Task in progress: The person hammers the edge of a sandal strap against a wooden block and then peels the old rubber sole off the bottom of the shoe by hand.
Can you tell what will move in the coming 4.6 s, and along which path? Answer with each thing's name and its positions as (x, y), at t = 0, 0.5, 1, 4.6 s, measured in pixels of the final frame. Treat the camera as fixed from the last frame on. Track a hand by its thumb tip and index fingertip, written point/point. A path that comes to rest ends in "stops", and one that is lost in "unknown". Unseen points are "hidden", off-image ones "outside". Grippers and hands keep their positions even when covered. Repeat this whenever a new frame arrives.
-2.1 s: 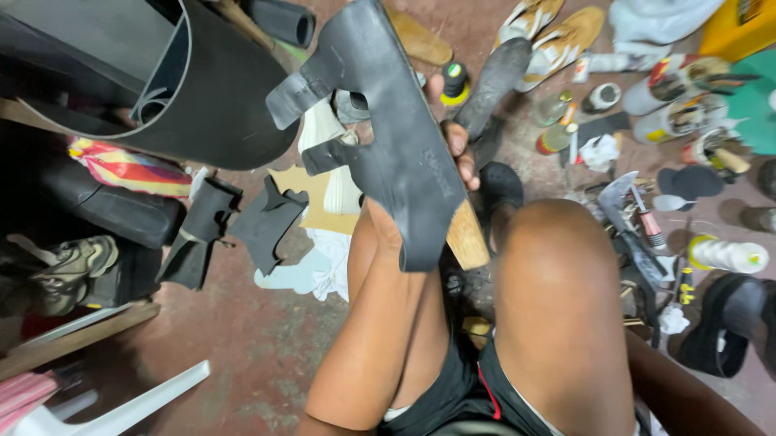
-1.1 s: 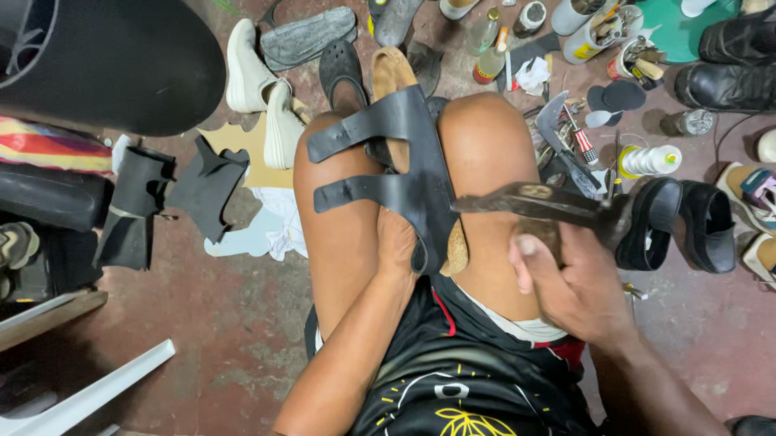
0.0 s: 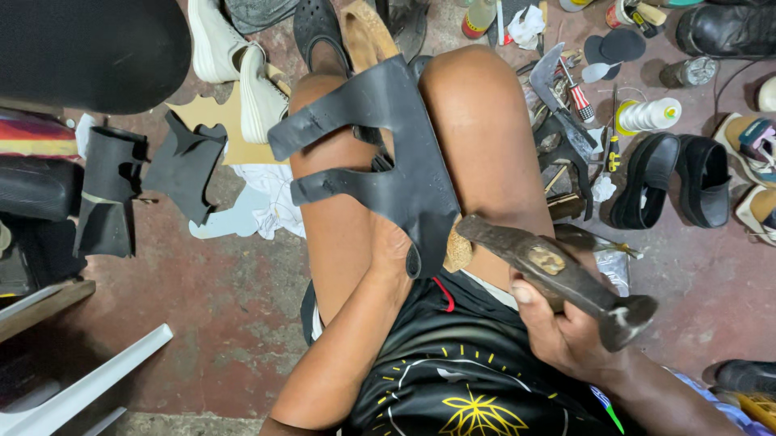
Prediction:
wooden-handled cobbler's hammer: (548, 272) (558, 264) (539, 272) (524, 181)
right hand: (518, 283)/(520, 265) (520, 276)/(522, 256) (504, 288)/(511, 271) (498, 206)/(506, 186)

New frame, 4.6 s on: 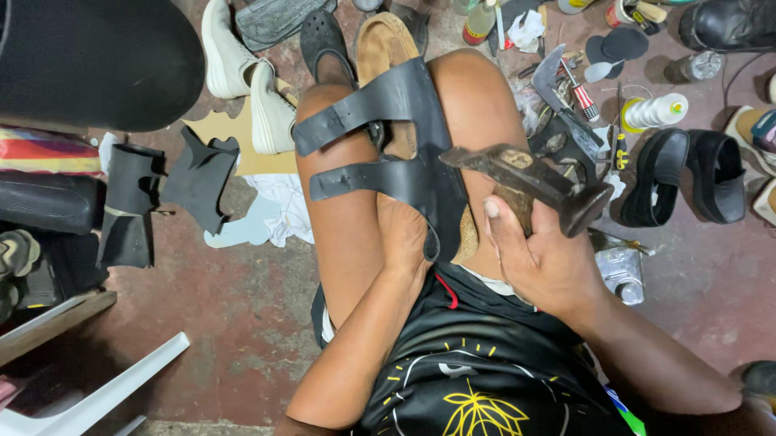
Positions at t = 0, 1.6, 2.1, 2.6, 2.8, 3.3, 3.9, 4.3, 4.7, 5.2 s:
black-strapped cork sandal: hidden hidden hidden (413, 141) (415, 144) (416, 138) (417, 196) (391, 208) (383, 208) (390, 206)
wooden-handled cobbler's hammer: (517, 184) (501, 262) (512, 232) (503, 142) (494, 114) (638, 69) (585, 159) (549, 208) (526, 238) (558, 249)
right hand: (493, 208)/(500, 190) (499, 289)/(500, 268) (488, 247)/(497, 222) (479, 163)/(493, 136) (467, 120)/(474, 95) (627, 33)/(613, 5) (517, 184)/(552, 121) (498, 224)/(526, 183) (476, 254)/(495, 221) (525, 260)/(517, 244)

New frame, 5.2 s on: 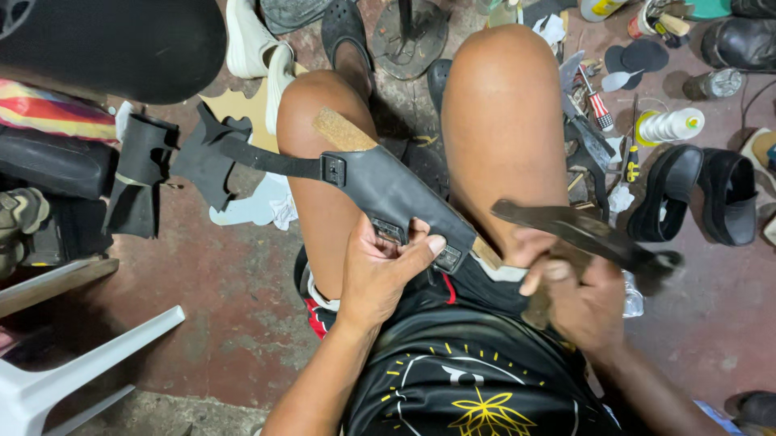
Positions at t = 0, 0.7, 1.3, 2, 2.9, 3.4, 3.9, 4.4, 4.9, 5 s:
black-strapped cork sandal: (403, 196) (416, 185) (417, 183) (416, 183) (416, 171) (417, 179) (420, 178) (414, 174) stops
wooden-handled cobbler's hammer: (572, 252) (531, 273) (505, 223) (483, 175) (496, 215) (467, 152) (515, 204) (490, 186) (521, 266) (521, 273)
left hand: (438, 244)/(413, 216) (448, 241)/(440, 220) (452, 239)/(452, 213) (454, 244)/(450, 201) (463, 226)/(447, 223) (460, 228)/(455, 216) (456, 232)/(445, 243) (447, 232)/(445, 226) (442, 226)/(434, 231) (439, 229)/(432, 230)
right hand: (537, 261)/(529, 244) (510, 282)/(523, 261) (486, 237)/(489, 211) (463, 196)/(465, 170) (477, 234)/(483, 214) (443, 171)/(457, 142) (495, 226)/(500, 192) (474, 207)/(479, 172) (500, 280)/(505, 255) (498, 285)/(505, 262)

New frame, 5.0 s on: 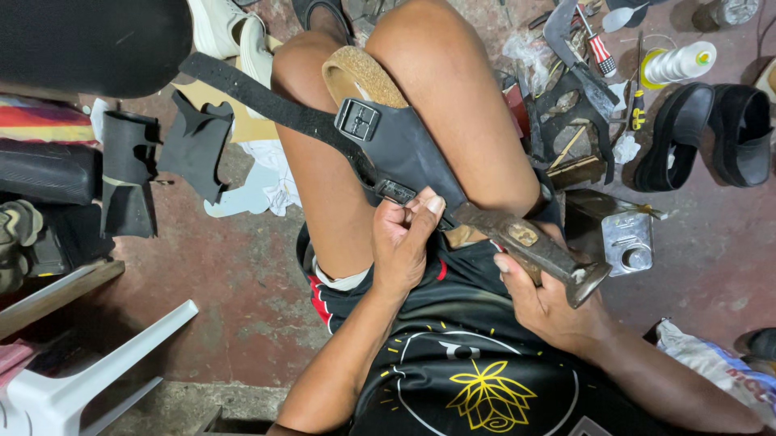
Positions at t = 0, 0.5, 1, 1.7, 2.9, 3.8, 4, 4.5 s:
black-strapped cork sandal: (404, 148) (388, 148) (329, 192) (286, 146) (451, 201) (375, 43) (364, 71) (373, 73)
wooden-handled cobbler's hammer: (524, 247) (571, 263) (546, 213) hidden hidden hidden hidden hidden
left hand: (436, 207)/(429, 209) (424, 211)/(420, 220) (275, 248)/(296, 186) (248, 218)/(243, 123) (313, 221)/(403, 156) (259, 46)/(350, 9) (271, 63)/(365, 39) (292, 76)/(356, 54)
right hand: (501, 261)/(507, 237) (534, 269)/(530, 267) (515, 228)/(513, 239) (444, 169)/(445, 163) (430, 73)/(427, 5) (448, 162)/(408, 132) (431, 150)/(429, 105) (479, 32)/(450, 59)

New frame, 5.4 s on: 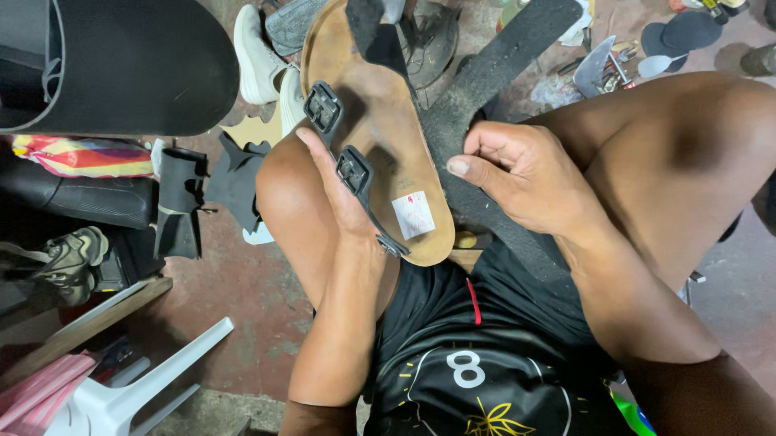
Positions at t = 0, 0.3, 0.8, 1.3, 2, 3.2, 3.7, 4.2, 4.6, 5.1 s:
black-strapped cork sandal: (378, 133) (392, 125) (393, 124) (395, 122) (403, 139) (405, 193) (448, 140) (460, 129) (468, 129) (483, 115)
left hand: (307, 140)/(347, 105) (325, 147)/(376, 118) (332, 155)/(400, 126) (351, 175)/(413, 142) (310, 172)/(372, 134) (317, 194)/(379, 111) (396, 182)/(375, 118) (399, 161)/(387, 108) (399, 158)/(389, 103) (434, 180)/(411, 109)
right hand: (453, 165)/(473, 177) (459, 156)/(479, 166) (460, 149)/(490, 157) (473, 150)/(487, 158) (483, 140)/(467, 130) (469, 153)/(461, 155) (527, 118)/(523, 109) (549, 101)/(545, 100) (566, 81)/(573, 95) (584, 62)/(593, 70)

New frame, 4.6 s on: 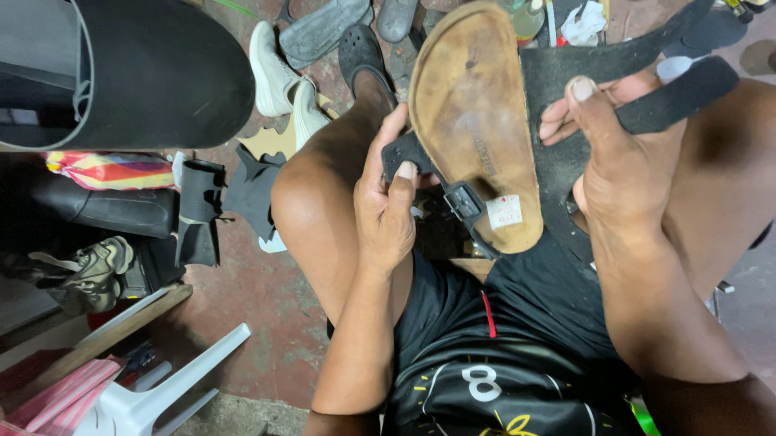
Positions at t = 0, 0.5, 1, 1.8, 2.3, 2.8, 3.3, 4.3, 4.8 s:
black-strapped cork sandal: (479, 131) (495, 117) (494, 120) (422, 85) outside hidden hidden outside (471, 121)
gray rubber sole: (321, 30) (321, 30) (321, 30) (321, 30) (321, 30) (321, 30) outside (207, 217) (403, 235)
left hand: (410, 161)/(400, 106) (446, 182)/(422, 111) (442, 178)/(412, 111) (454, 158)/(412, 116) (234, 183)/(276, 178) (267, 45)/(270, 48) (292, 19)/outside (223, 260)/(190, 168) (344, 275)/(359, 202)
right hand: (579, 81)/(587, 95) (598, 62)/(607, 70) (606, 45)/(609, 68) (527, 154)/(510, 101) (689, 9)/outside (543, 32)/(536, 28) (459, 109)/(462, 113) (572, 11)/(502, 43) (516, 160)/(500, 128)

